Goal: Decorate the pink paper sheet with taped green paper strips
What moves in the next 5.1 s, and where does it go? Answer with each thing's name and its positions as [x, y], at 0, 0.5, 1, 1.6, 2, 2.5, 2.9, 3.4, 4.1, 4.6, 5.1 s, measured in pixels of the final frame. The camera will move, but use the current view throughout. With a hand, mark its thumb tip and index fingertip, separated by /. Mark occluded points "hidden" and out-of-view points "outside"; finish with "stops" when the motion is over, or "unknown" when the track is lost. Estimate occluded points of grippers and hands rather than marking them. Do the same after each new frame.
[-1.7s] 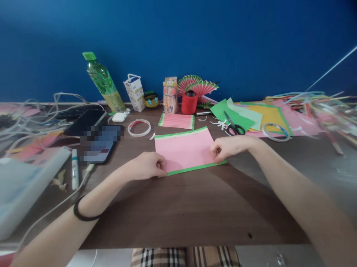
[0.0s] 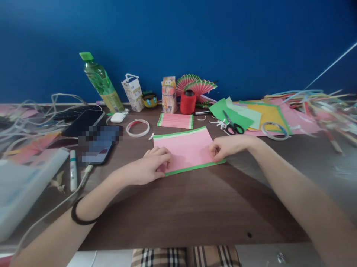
narrow green paper strip: [190, 168] [190, 169] [192, 168] [196, 167] [196, 167] [197, 166] [203, 166] [204, 165] [200, 165] [188, 165] [188, 165]
left hand: [163, 173]/[166, 171] [167, 171]/[171, 176] [184, 185]/[195, 163] [185, 188]/[196, 166] [184, 187]/[196, 166] [185, 187]/[196, 166] [193, 186]/[200, 167] [193, 186]/[201, 167] [189, 181]/[197, 166] [167, 144]/[176, 143] [166, 168]/[175, 155]
right hand: [217, 162]/[219, 162] [217, 162]/[219, 161] [215, 162]/[219, 160] [214, 162]/[220, 160] [215, 163]/[220, 160] [214, 163]/[220, 161] [214, 163]/[219, 161] [212, 165]/[221, 159] [225, 160]/[229, 153] [219, 163]/[226, 157] [222, 163]/[226, 156]

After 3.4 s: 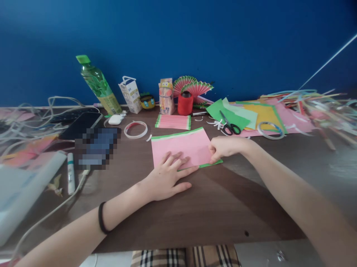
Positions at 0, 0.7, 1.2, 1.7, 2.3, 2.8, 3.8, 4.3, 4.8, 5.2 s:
narrow green paper strip: [201, 166] [196, 166] [182, 166] stops
left hand: [191, 186]/[198, 167] [187, 182]/[194, 166] [164, 145]/[174, 144] [163, 169]/[173, 156] [163, 149]/[171, 145] [179, 153]/[180, 140] [165, 167]/[174, 140] [163, 141]/[167, 133] [172, 149]/[177, 136] [172, 149]/[175, 135]
right hand: [209, 165]/[218, 159] [222, 160]/[226, 153] [216, 163]/[223, 158] [219, 163]/[223, 156] [197, 139]/[197, 140] [182, 154]/[181, 140] [202, 168]/[190, 138] [201, 142]/[196, 134] [186, 149]/[179, 137] [195, 138]/[188, 136]

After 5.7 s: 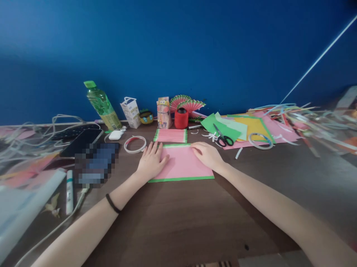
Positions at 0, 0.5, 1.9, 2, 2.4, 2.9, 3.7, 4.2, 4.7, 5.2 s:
pale green paper sheet: [233, 125] [225, 121] [192, 118] [184, 127] [173, 147] [169, 142] [161, 136] [160, 136] [162, 137] [163, 139]
black-handled scissors: [222, 137] [222, 137] [222, 137] [222, 137] [222, 137] [222, 133] [225, 121] [216, 125] [218, 121] [216, 122]
left hand: [167, 156]/[161, 144] [167, 155]/[165, 146] [167, 146]/[167, 135] [167, 144]/[168, 132] [166, 148]/[166, 149] [162, 145]/[163, 143] [156, 144]/[155, 137] [154, 143]/[153, 137] [155, 144]/[155, 136] [156, 144]/[157, 138]
right hand: [195, 149]/[189, 148] [222, 121]/[222, 116] [207, 109]/[205, 101] [198, 116]/[197, 109] [215, 121]/[208, 121] [223, 139]/[224, 137] [227, 125]/[227, 117] [217, 130]/[214, 123] [214, 127]/[217, 122] [213, 128]/[215, 128]

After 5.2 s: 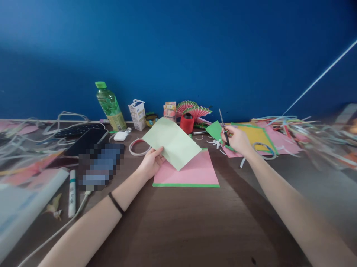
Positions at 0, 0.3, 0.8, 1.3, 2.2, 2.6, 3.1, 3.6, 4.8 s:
pale green paper sheet: [172, 143] [172, 143] [168, 140] stops
black-handled scissors: [225, 130] [222, 133] [216, 141] [208, 148] [204, 146] stops
right hand: [221, 135]/[222, 136] [217, 139]/[220, 136] [211, 144]/[210, 143] [208, 155]/[207, 152] [202, 154]/[202, 150] stops

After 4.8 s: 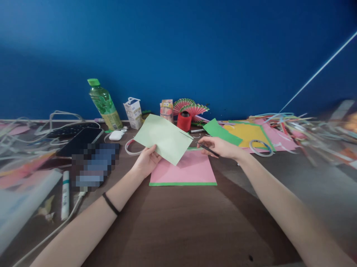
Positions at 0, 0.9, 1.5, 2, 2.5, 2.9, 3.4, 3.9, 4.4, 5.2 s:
pale green paper sheet: [164, 139] [168, 142] [170, 144] [170, 143] [170, 143] [175, 149] [176, 151] [176, 150] [176, 152] [180, 156]
black-handled scissors: [200, 144] [199, 144] [198, 144] [197, 143] [197, 143] stops
left hand: [156, 145]/[158, 138] [162, 149]/[162, 138] [165, 150]/[166, 142] [165, 149]/[166, 141] [162, 147]/[165, 142] [166, 150]/[169, 148] [169, 152]/[171, 148] [167, 152]/[170, 148] [169, 152]/[171, 148] [172, 155]/[173, 153]
right hand: [199, 152]/[197, 148] [199, 152]/[198, 150] [196, 151]/[201, 155] [196, 151]/[201, 153] [196, 154]/[202, 155] [194, 153]/[198, 155] [191, 152]/[194, 154] [189, 152]/[195, 154] [188, 152]/[192, 155] [188, 150]/[196, 153]

